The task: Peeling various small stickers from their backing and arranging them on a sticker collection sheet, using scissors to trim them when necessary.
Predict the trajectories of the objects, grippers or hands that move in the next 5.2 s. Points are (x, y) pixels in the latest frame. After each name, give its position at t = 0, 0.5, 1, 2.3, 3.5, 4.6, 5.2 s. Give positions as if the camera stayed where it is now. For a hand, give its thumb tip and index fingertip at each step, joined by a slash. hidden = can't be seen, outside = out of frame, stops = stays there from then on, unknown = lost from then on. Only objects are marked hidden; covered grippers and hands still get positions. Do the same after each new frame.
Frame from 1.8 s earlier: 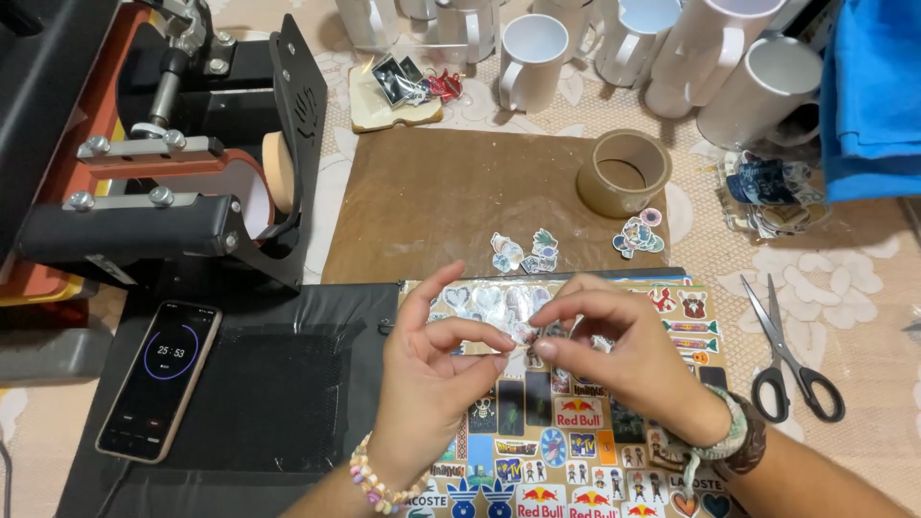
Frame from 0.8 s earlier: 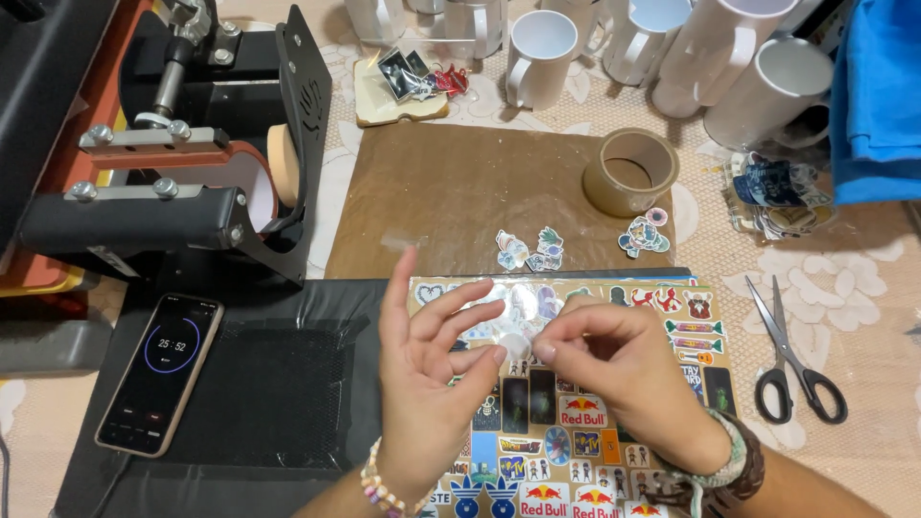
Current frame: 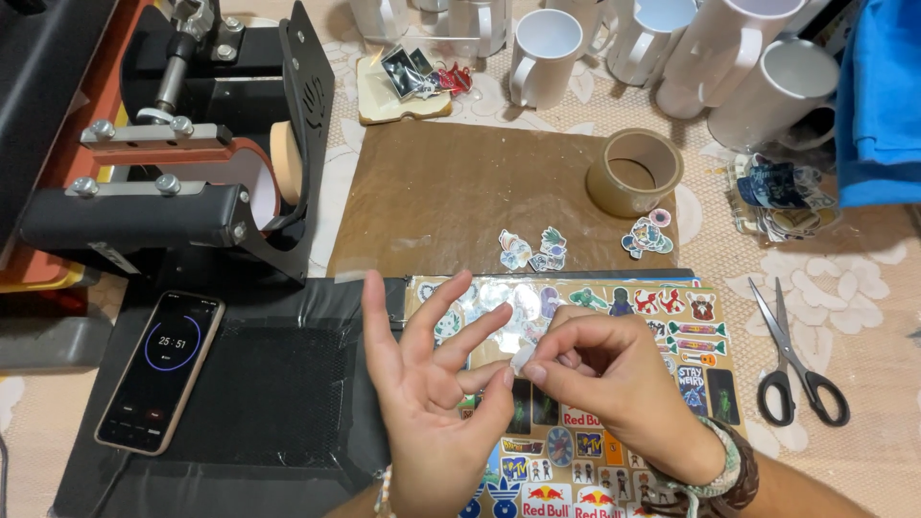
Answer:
black-handled scissors: (790, 357) (790, 357) (790, 357) (790, 357) (790, 357) (773, 352) (729, 486)
small white-backed sticker: (522, 355) (520, 359) (546, 347) (515, 342) (534, 331) hidden hidden
small piece of clear tape: hidden hidden hidden hidden hidden (526, 354) (604, 342)
left hand: (508, 370)/(371, 278) (515, 380)/(360, 293) (500, 358)/(337, 280) (509, 353)/(379, 290) (508, 348)/(414, 260) (523, 357)/(521, 350) (589, 360)/(587, 353)
right hand: (525, 369)/(533, 374) (520, 364)/(532, 366) (546, 356)/(540, 338) (521, 344)/(518, 341) (543, 325)/(528, 324) (779, 403)/(781, 360) (670, 514)/(693, 454)

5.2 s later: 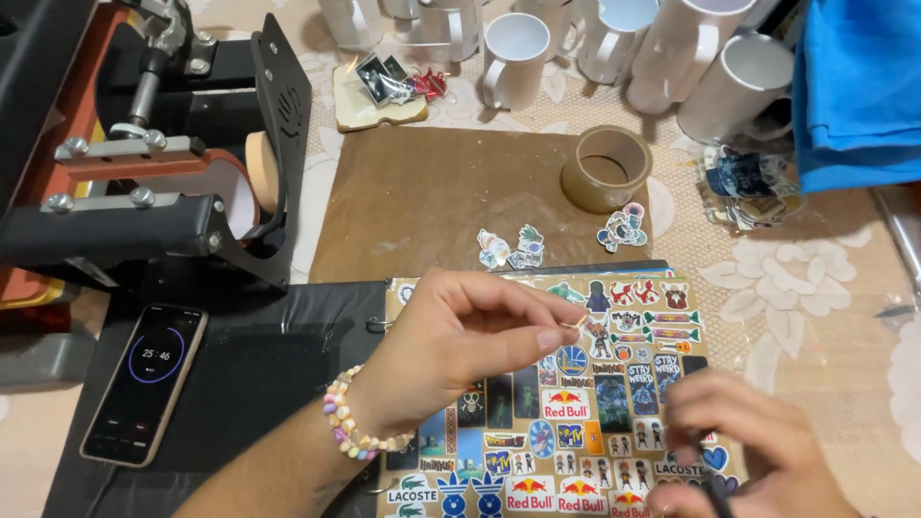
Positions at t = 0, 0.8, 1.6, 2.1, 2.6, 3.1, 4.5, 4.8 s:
black-handled scissors: (705, 468) (663, 440) (652, 424) (641, 396) (630, 384) (620, 380) (725, 307) (725, 307)
small piece of clear tape: (573, 328) (585, 343) (578, 340) (517, 322) (538, 335) (512, 318) (434, 308) (427, 303)
left hand: (559, 346)/(557, 340) (567, 354)/(566, 348) (565, 357)/(562, 350) (516, 331)/(515, 322) (539, 335)/(498, 233) (508, 305)/(446, 209) (433, 310)/(366, 243) (422, 308)/(359, 247)
right hand: (649, 497)/(670, 438) (629, 505)/(640, 455) (622, 494)/(642, 437) (636, 422)/(654, 401) (700, 411)/(654, 370) (687, 399)/(650, 367) (577, 309)/(574, 301) (503, 267)/(505, 244)

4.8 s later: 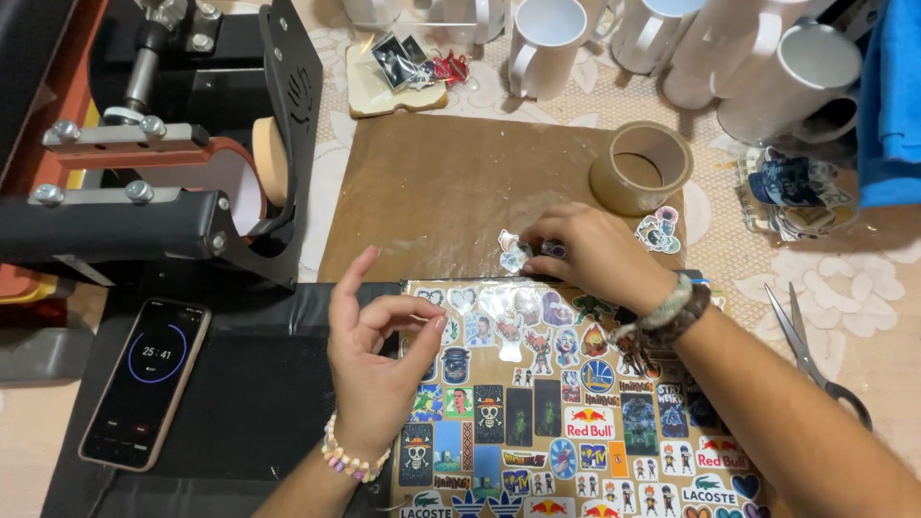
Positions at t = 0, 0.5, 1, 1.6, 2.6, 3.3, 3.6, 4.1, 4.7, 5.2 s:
small white-backed cartoon sticker: (511, 249) (511, 249) (511, 249) (512, 240) (582, 327) (586, 334) (587, 335) (592, 346) (603, 336) (604, 342)
small piece of clear tape: (446, 315) (448, 318) (492, 332) (472, 323) hidden hidden hidden hidden hidden hidden
left hand: (441, 321)/(374, 252) (446, 323)/(381, 254) (493, 344)/(444, 251) (468, 332)/(430, 255) (563, 340)/(504, 233) (574, 348)/(520, 224) (565, 340)/(499, 218) (568, 342)/(485, 203) (582, 343)/(502, 227) (588, 344)/(505, 221)
right hand: (524, 271)/(526, 246) (518, 252)/(525, 250) (574, 324)/(565, 317) (509, 239)/(516, 236) (610, 362)/(596, 346) (612, 412)/(613, 380) (613, 400)/(599, 366) (582, 361)/(600, 333) (590, 340)/(612, 325) (590, 351)/(610, 332)

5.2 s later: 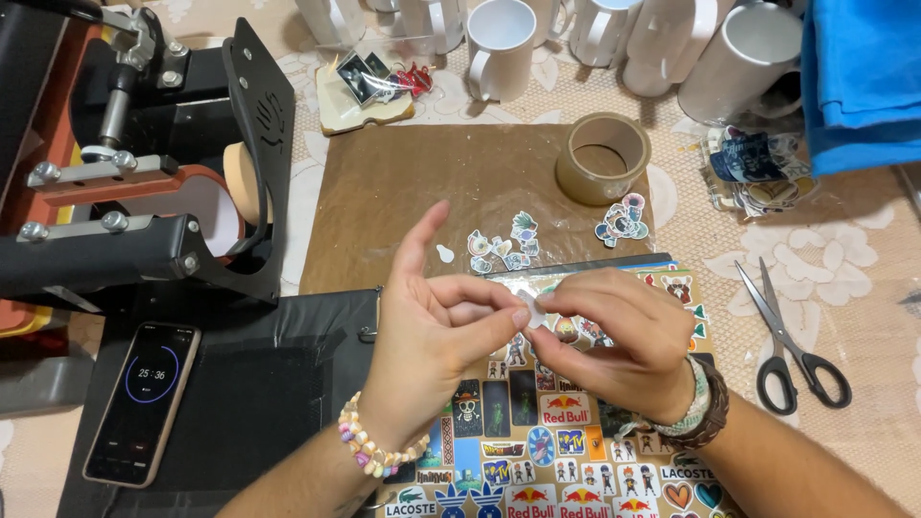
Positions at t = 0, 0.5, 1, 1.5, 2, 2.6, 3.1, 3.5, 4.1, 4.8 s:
black-handled scissors: (784, 340) (784, 340) (784, 340) (784, 340) (784, 340) (784, 340) (784, 340) (784, 340) (790, 329) (794, 320)
small white-backed cartoon sticker: (531, 309) (528, 307) (533, 283) (531, 302) (634, 210) (614, 220) stops
small piece of clear tape: hidden hidden hidden hidden (495, 311) (519, 315) (544, 306) (534, 330) (523, 318) (504, 308)
left hand: (523, 314)/(448, 209) (524, 313)/(441, 195) (521, 311)/(441, 208) (527, 306)/(451, 199) (489, 327)/(494, 303) (504, 342)/(512, 319) (482, 319)/(471, 270) (526, 345)/(531, 334) (521, 324)/(519, 328) (497, 314)/(499, 310)
right hand: (531, 322)/(545, 302) (535, 334)/(544, 290) (547, 289)/(570, 255) (541, 314)/(551, 262) (650, 214)/(639, 195) (537, 318)/(526, 309) (550, 312)/(547, 320) (593, 329)/(546, 323) (734, 324)/(743, 269) (766, 365)/(794, 306)

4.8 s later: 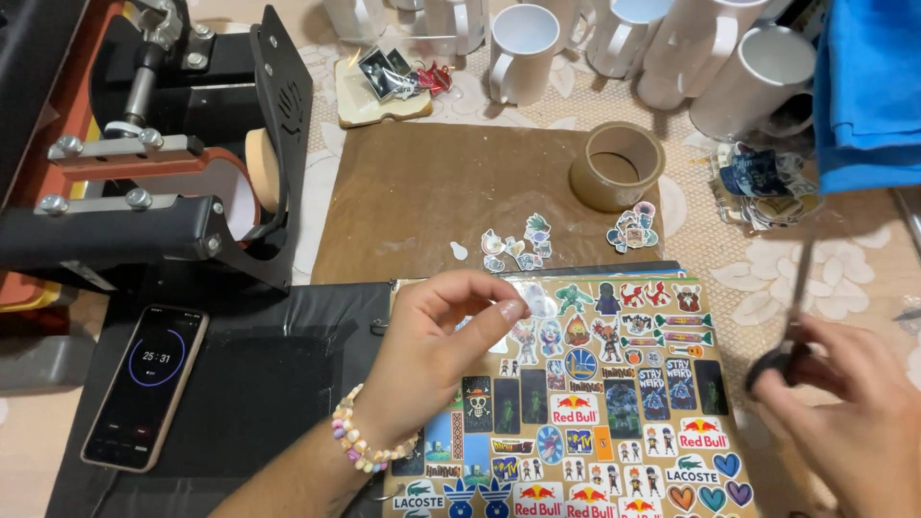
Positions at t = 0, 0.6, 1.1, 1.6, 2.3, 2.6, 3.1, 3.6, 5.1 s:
black-handled scissors: (793, 331) (607, 404) (607, 410) (606, 407) (609, 374) (610, 372) (606, 364) (590, 420) (608, 433)
small piece of clear tape: (525, 307) (552, 317) (552, 316) (553, 319) (521, 324) (518, 322) (517, 316) (546, 311) (546, 330)
left hand: (519, 312)/(520, 309) (538, 324)/(547, 317) (539, 327)/(546, 317) (541, 330)/(548, 320) (518, 330)/(493, 247) (520, 325)/(491, 242) (515, 321)/(487, 249) (534, 327)/(479, 237) (533, 336)/(481, 256)
right hand: (766, 374)/(794, 317) (568, 456)/(586, 425) (570, 444)/(587, 431) (568, 439)/(590, 434) (648, 390)/(633, 362) (654, 388)/(632, 359) (653, 374)/(631, 345) (549, 461)/(576, 454) (568, 428)/(585, 422)

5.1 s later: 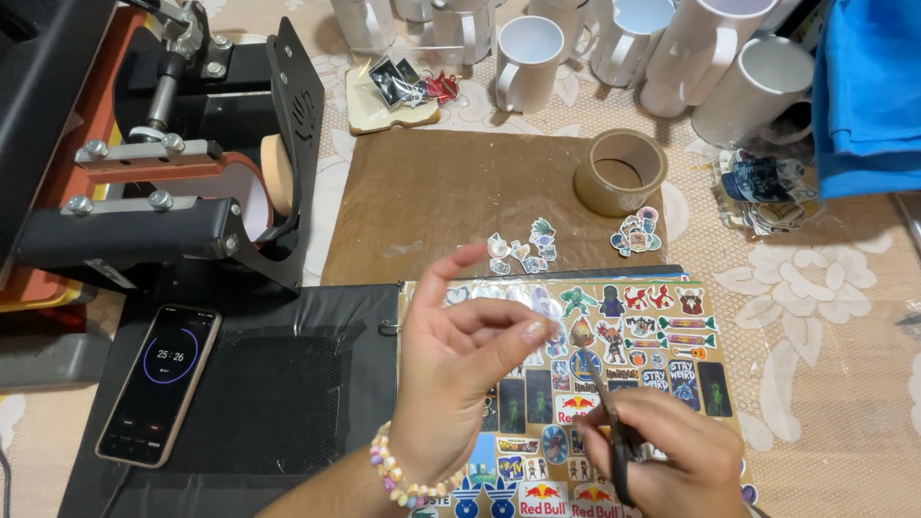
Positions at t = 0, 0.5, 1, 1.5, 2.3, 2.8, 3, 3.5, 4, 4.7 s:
black-handled scissors: (614, 426) (619, 390) (606, 395) (789, 329) (774, 312) stops
small purple and white sticker: hidden (543, 239) (543, 239) (543, 239) (534, 227) (531, 209) (508, 187) (524, 237) (541, 263) (550, 247)
small piece of clear tape: (554, 328) (523, 333) (524, 328) (517, 302) (494, 277) (516, 276) (522, 271) (520, 278) hidden hidden
left hand: (542, 333)/(491, 256) (523, 339)/(457, 204) (523, 331)/(448, 212) (514, 305)/(413, 186) (488, 279)/(404, 173) (508, 281)/(437, 176) (514, 278)/(436, 164) (518, 287)/(426, 161) (534, 305)/(459, 175) (540, 315)/(456, 180)
right hand: (575, 427)/(591, 420) (683, 407)/(646, 376) (666, 454)/(625, 389) (784, 366)/(803, 331) (538, 248)/(543, 231) (549, 238)/(552, 232) (562, 261)/(542, 254) (570, 318)/(551, 295) (563, 316)/(549, 322) (555, 294)/(551, 285)

